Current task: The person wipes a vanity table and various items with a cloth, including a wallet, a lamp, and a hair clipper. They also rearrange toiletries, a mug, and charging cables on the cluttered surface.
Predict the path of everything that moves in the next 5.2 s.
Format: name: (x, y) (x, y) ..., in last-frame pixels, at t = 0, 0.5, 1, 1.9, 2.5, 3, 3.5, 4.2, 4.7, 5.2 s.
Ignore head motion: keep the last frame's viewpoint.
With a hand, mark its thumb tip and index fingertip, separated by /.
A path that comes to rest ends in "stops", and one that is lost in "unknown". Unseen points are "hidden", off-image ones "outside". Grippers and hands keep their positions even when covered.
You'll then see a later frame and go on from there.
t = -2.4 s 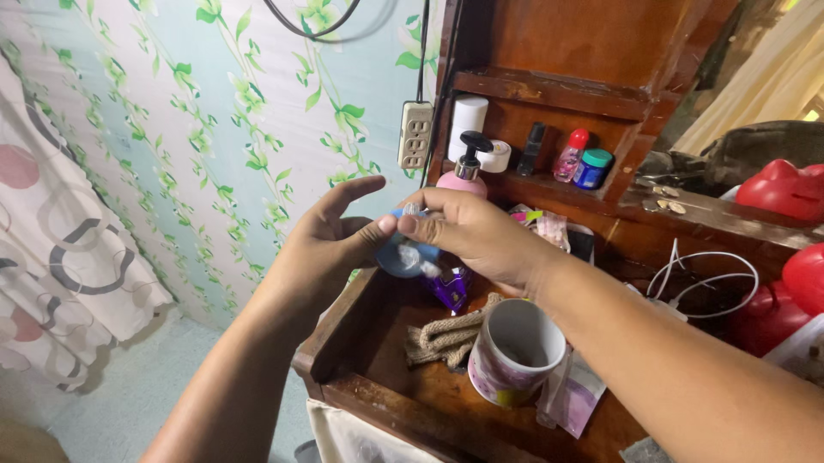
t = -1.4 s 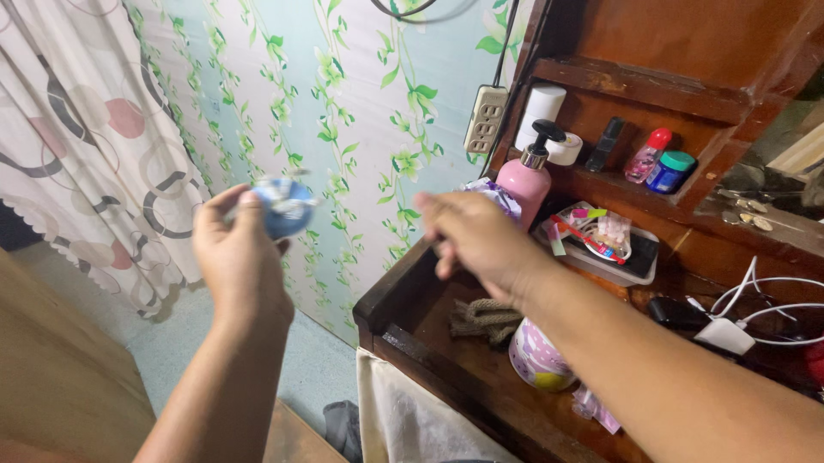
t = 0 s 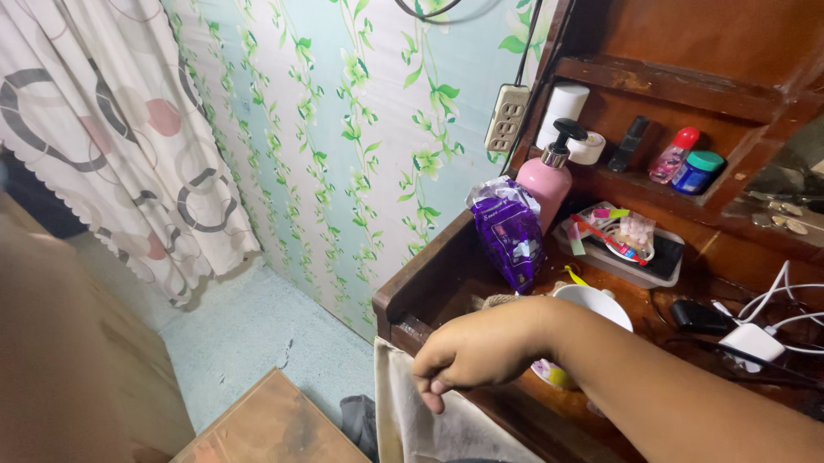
round blue plastic holder: hidden (192, 158) (268, 165) (362, 190) (377, 123) (534, 266) (521, 288) (513, 291) stops
white and pink mug: (586, 322) (586, 322) (586, 322) (586, 322) (586, 322) (586, 322) (586, 322) (586, 322) (586, 322) (688, 299)
right hand: (436, 398)/(441, 411) (401, 256)/(372, 215) (403, 232)/(402, 272) (392, 163)/(385, 134) (537, 256)/(519, 288) (665, 310)/(651, 298) (664, 321)/(649, 314) (686, 315)/(667, 308) (675, 293)/(660, 285) (706, 331)/(662, 328)

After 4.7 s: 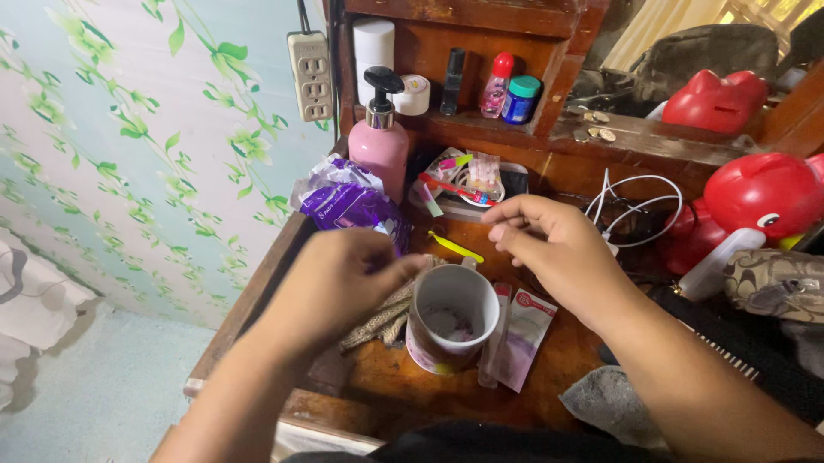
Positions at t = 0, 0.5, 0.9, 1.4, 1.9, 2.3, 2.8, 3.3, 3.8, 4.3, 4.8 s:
white and pink mug: (452, 318) (475, 283) (460, 259) (344, 226) (337, 204) (397, 209) (445, 293) (415, 317) (436, 331) (442, 345) (442, 345)
silver coin: hidden hidden hidden hidden hidden hidden (319, 283) (330, 310) (365, 308) (377, 238) (329, 167)
small silver ring: hidden hidden hidden hidden (286, 291) (293, 284) (312, 273) (321, 297) (354, 297) (368, 219) (312, 147)
small pink hair tie: hidden hidden hidden hidden (273, 320) (279, 310) (299, 305) (313, 327) (347, 325) (353, 257) (302, 190)
left hand: (410, 288)/(383, 272) (505, 341)/(461, 225) (449, 258)/(420, 205) (259, 262)/(305, 230) (253, 277)/(299, 249) (261, 270)/(309, 238) (288, 261)/(335, 231) (309, 287)/(351, 261) (343, 283)/(384, 263) (350, 204)/(403, 185) (296, 134)/(354, 98)
right hand: (499, 238)/(487, 231) (537, 263)/(502, 270) (520, 228)/(466, 241) (297, 241)/(301, 172) (287, 190)/(290, 161) (417, 180)/(371, 208) (456, 269)/(415, 285) (438, 286)/(427, 304) (451, 273)/(441, 280) (458, 279)/(433, 273) (421, 296)/(412, 293)

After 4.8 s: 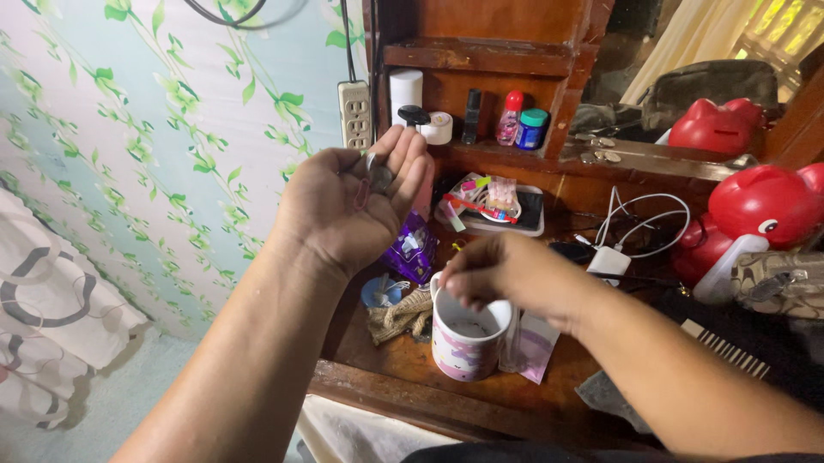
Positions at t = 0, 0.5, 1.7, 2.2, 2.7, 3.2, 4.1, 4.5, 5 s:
purple wipes pack: (411, 250) (411, 250) (411, 250) (411, 250) (379, 234) (402, 234) (398, 230) stops
silver coin: (382, 179) (350, 189) hidden (362, 273) hidden hidden hidden hidden hidden
small silver ring: (371, 163) (338, 173) hidden (353, 264) hidden hidden hidden hidden hidden
small pink hair tie: (362, 195) (331, 204) hidden (347, 287) hidden hidden hidden hidden hidden
left hand: (360, 154)/(404, 128) (324, 164)/(367, 139) (358, 218)/(372, 211) (334, 245)/(369, 235) (341, 224)/(346, 242) (370, 230)/(362, 224) (364, 233)/(372, 222) stops
right hand: (451, 285)/(444, 285) (399, 230)/(389, 232) (370, 250)/(367, 244) (475, 46)/(467, 56) (372, 142)/(371, 149) (367, 178)/(370, 183) (390, 205)/(366, 197) (391, 203)/(364, 190) (375, 173)/(360, 163)

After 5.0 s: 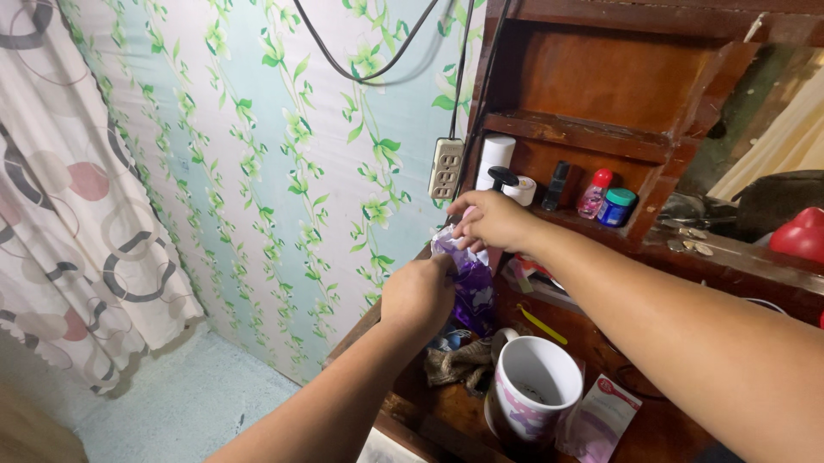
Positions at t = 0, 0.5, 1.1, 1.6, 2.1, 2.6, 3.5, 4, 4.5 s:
silver coin: hidden hidden hidden hidden hidden hidden (819, 344) (472, 290) (407, 289)
small silver ring: hidden hidden hidden (823, 324) outside outside hidden hidden hidden
small pink hair tie: hidden hidden (517, 319) hidden hidden hidden outside (537, 247) hidden
left hand: (444, 281)/(449, 272) (451, 256)/(451, 261) (510, 250)/(561, 284) (755, 322)/(785, 328) outside outside (739, 281)/outside (450, 255)/(485, 256) (380, 257)/(419, 260)
right hand: (463, 227)/(450, 215) (498, 185)/(483, 192) (545, 286)/(540, 285) outside outside outside outside (553, 253)/(552, 257) (441, 259)/(441, 251)

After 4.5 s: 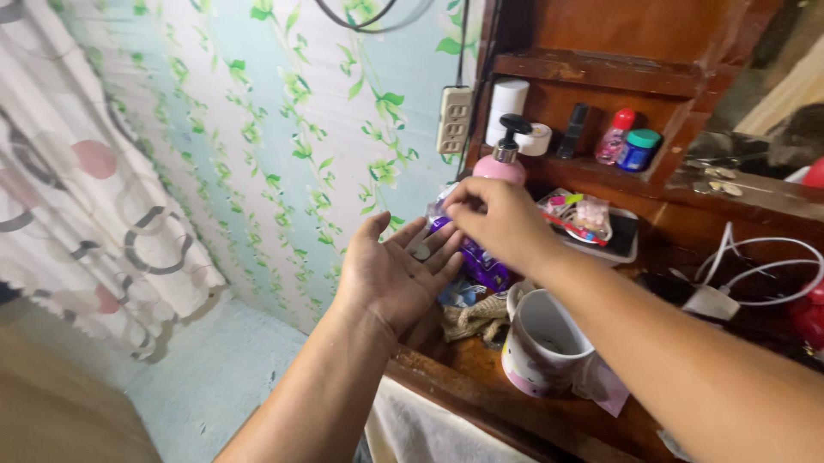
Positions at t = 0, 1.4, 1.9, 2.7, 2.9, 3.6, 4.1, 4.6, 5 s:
white and pink mug: (546, 342) (546, 342) (546, 342) (546, 342) (546, 342) (559, 353) (514, 300) (471, 261) (523, 244)
silver coin: (421, 251) (709, 188) hidden hidden hidden hidden hidden hidden hidden
yellow tweezers: (558, 282) (558, 282) (558, 282) (558, 282) (558, 282) (558, 282) (558, 282) (536, 331) (546, 308)
beige knitted cloth: (476, 318) (476, 318) (476, 318) (476, 318) (476, 318) (476, 318) (476, 318) (476, 318) (449, 340)
left hand: (390, 220)/(432, 220) (555, 181)/(565, 194) (406, 169)/(454, 158) (160, 212)/(238, 213) (231, 171)/(280, 168) (577, 389)/(541, 296) (534, 311)/(492, 241) (483, 260)/(445, 204) (536, 247)/(499, 184)
right hand: (453, 217)/(454, 209) (716, 170)/(716, 168) (569, 122)/(555, 117) (262, 245)/(245, 241) (371, 196)/(371, 188) (666, 338)/(653, 333) (613, 321)/(607, 317) (518, 305)/(518, 299) (490, 353)/(496, 340)

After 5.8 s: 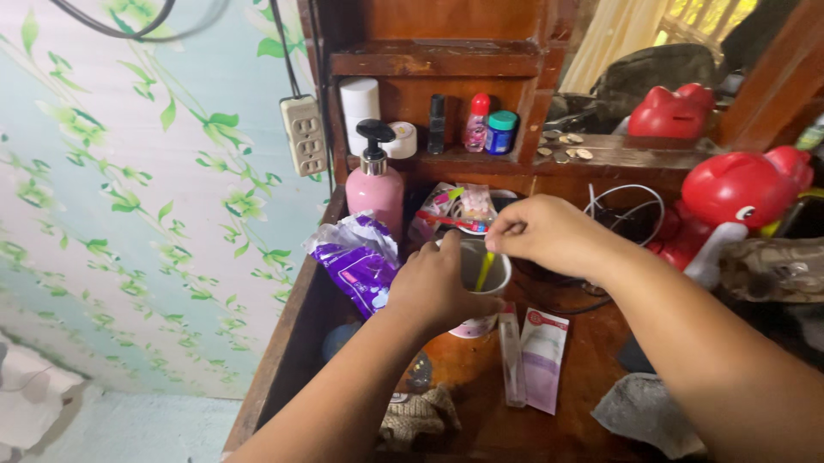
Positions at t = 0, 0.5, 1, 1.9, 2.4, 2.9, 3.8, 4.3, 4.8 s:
white and pink mug: (476, 283) (479, 292) (467, 290) (467, 290) (467, 290) (467, 290) (487, 281) (498, 278) (563, 271)
yellow tweezers: (485, 269) (451, 276) (451, 276) (451, 276) (451, 276) (451, 276) hidden hidden hidden
red toothbrush: (451, 221) (450, 220) (469, 245) (488, 267) (488, 267) (488, 267) (513, 250) (521, 240) (578, 233)
thermometer in clear case: (511, 355) (511, 355) (511, 355) (496, 192) (485, 269) (485, 269) (504, 267) (515, 258) (577, 250)
pink and white sachet: (542, 360) (542, 360) (542, 360) (542, 360) (542, 360) (517, 358) (470, 253) (482, 244) (553, 242)
gray wiping cloth: (646, 414) (646, 414) (646, 414) (646, 414) (646, 414) (646, 414) (646, 414) (646, 414) (780, 413)
left hand: (500, 312)/(454, 246) (466, 248)/(436, 218) (435, 239)/(433, 238) (414, 256)/(414, 244) (415, 267)/(406, 248) (427, 266)/(420, 250) (512, 310)/(447, 262) (539, 281)/(469, 238) (770, 328)/(724, 264)
right hand: (496, 242)/(499, 240) (460, 227)/(460, 219) (496, 241)/(494, 231) (500, 206)/(506, 198) (532, 301)/(543, 296) (537, 320)/(531, 325) (566, 299)/(547, 294) (681, 393)/(664, 366) outside/(775, 367)

